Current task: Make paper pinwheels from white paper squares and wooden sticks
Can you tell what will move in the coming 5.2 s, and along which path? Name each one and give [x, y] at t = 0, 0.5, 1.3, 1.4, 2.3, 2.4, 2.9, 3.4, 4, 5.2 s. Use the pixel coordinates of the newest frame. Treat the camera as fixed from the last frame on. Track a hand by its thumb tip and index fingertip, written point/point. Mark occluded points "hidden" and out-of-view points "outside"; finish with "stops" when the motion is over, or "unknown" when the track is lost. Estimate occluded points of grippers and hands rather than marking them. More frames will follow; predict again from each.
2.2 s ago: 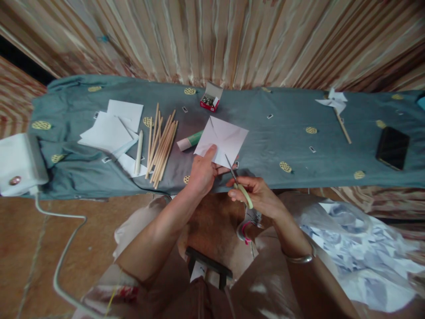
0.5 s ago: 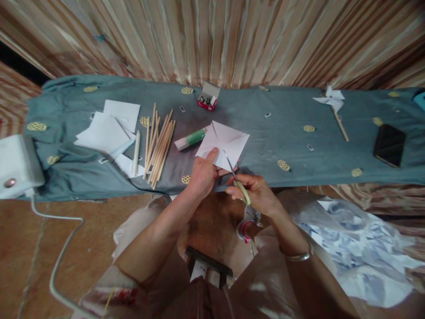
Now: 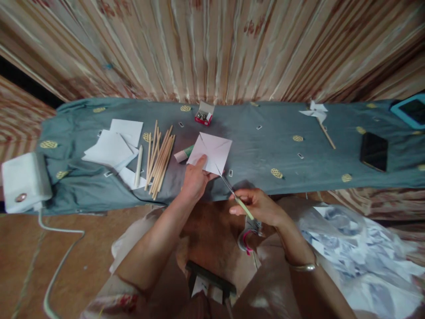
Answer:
white paper square with diagonal cuts: [211, 153] [220, 162] [222, 164] [222, 164] [221, 165] [221, 165] [222, 162] [220, 163] stops
green-handled scissors: [236, 198] [265, 163] [268, 152] [269, 152] [272, 155] stops
left hand: [206, 156]/[210, 153] [220, 166]/[221, 165] [217, 181]/[213, 188] [210, 182]/[209, 188] [213, 174]/[219, 167] [213, 174]/[219, 167] [218, 179]/[225, 171] [225, 182]/[231, 174] [226, 182]/[231, 174] [224, 179]/[230, 166]
right hand: [228, 213]/[231, 204] [268, 172]/[274, 165] [272, 158]/[275, 154] [271, 157]/[271, 156] [231, 181]/[225, 183] [233, 183]/[227, 185] [242, 173]/[231, 163] [240, 168]/[229, 161] [241, 179]/[230, 175] [245, 168]/[233, 164]

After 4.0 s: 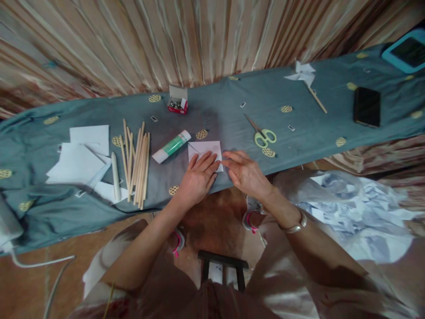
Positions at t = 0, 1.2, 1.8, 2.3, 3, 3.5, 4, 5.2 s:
green and white glue stick: [173, 145] [173, 145] [176, 147] [183, 144] [217, 144] [221, 142] [214, 147] [214, 152]
white glue stick cap: [159, 157] [159, 157] [159, 158] [171, 161] [192, 167] [178, 159] [165, 151] [165, 151]
left hand: [215, 174]/[220, 164] [212, 173]/[216, 157] [171, 159]/[164, 144] [176, 154]/[177, 150] [196, 159]/[198, 160] [181, 155]/[183, 143] [199, 158]/[195, 151] [199, 161]/[195, 157]
right hand: [230, 168]/[218, 166] [232, 156]/[219, 154] [219, 148]/[209, 145] [205, 148]/[201, 145] [210, 138]/[209, 146] [218, 132]/[215, 137] [204, 148]/[205, 142] [224, 137]/[221, 143]

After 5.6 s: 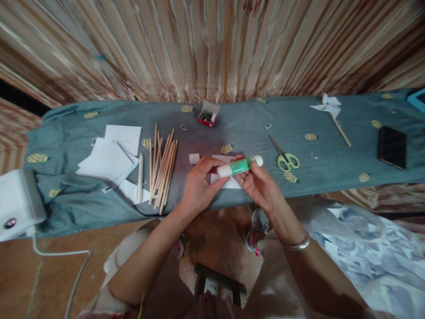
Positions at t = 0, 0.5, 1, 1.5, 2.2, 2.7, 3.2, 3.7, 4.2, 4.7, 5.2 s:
green and white glue stick: [240, 167] [258, 159] [244, 156] [241, 153] [236, 155] [235, 160] [240, 160] [242, 158] [239, 155] [235, 157] [235, 160]
left hand: [231, 177]/[226, 169] [225, 186]/[227, 174] [229, 196]/[232, 180] [230, 198]/[232, 181] stops
right hand: [251, 161]/[244, 161] [249, 158]/[250, 163] [230, 165]/[239, 163] [225, 164]/[237, 160] [222, 166]/[232, 163] [223, 171]/[232, 168] [226, 171]/[236, 170] [227, 168]/[236, 166] [225, 166]/[234, 163] [223, 167]/[230, 164] [223, 171]/[231, 169]

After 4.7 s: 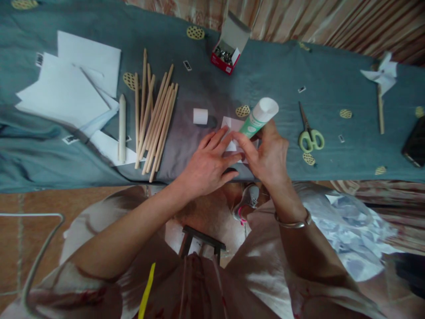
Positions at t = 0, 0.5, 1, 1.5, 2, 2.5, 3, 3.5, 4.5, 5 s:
white paper square with diagonal cuts: [236, 140] [236, 141] [237, 140] [237, 140] [248, 141] stops
green and white glue stick: [256, 121] [255, 125] [263, 124] [263, 119] [292, 118] [280, 121] [269, 127] [263, 130] [235, 130] [206, 110]
white glue stick cap: [200, 116] [200, 116] [200, 116] [200, 116] [200, 116] [210, 125] [224, 132] [225, 133] [207, 137] [193, 128]
right hand: [236, 133]/[244, 130] [235, 138]/[245, 137] [240, 137]/[252, 137] [242, 129]/[252, 131] [298, 109]/[289, 119] [289, 119]/[277, 128] [273, 128]/[266, 133] [269, 128]/[262, 133] [247, 136]/[240, 138] [262, 149]/[251, 141]

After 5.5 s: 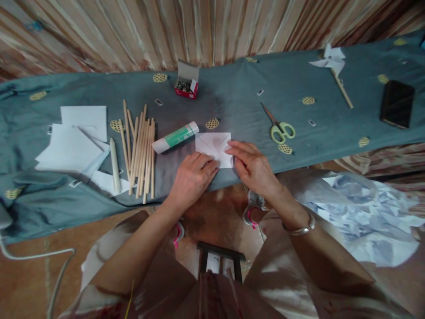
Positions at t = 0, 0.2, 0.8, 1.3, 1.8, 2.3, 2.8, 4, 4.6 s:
white paper square with diagonal cuts: [214, 150] [216, 152] [221, 162] [220, 161] [220, 160] [220, 161] [220, 161] [215, 160] [214, 160]
left hand: [218, 169]/[217, 166] [217, 172]/[217, 170] [221, 183]/[224, 177] [222, 184]/[226, 179] [221, 183]/[227, 179] [223, 182]/[226, 181] [223, 182]/[226, 182] [221, 179]/[219, 172] [221, 179]/[220, 175]
right hand: [239, 161]/[223, 155] [240, 166]/[226, 157] [229, 173]/[226, 173] [227, 171]/[227, 173] [228, 170]/[228, 172] [229, 171]/[228, 173] [229, 172]/[220, 170] [241, 170]/[227, 159] [237, 176]/[225, 165]

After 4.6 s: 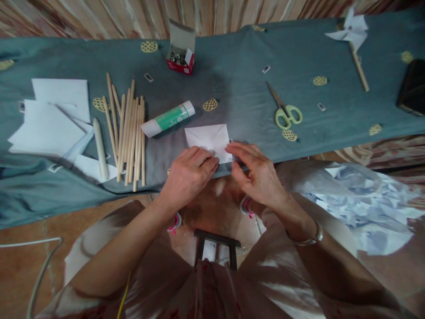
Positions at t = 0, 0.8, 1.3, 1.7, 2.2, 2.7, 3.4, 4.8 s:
white paper square with diagonal cuts: [209, 144] [216, 151] stops
left hand: [218, 167]/[216, 163] [217, 174]/[218, 169] [216, 173]/[220, 171] [216, 173]/[219, 170] [216, 172]/[220, 170] [216, 172]/[219, 170] [217, 172]/[219, 168] [210, 168]/[213, 166]
right hand: [235, 163]/[222, 152] [225, 160]/[223, 162] [221, 157]/[219, 159] [221, 158]/[219, 158] [222, 157]/[216, 156] [225, 162]/[211, 158] [233, 163]/[216, 155] [234, 168]/[223, 156]

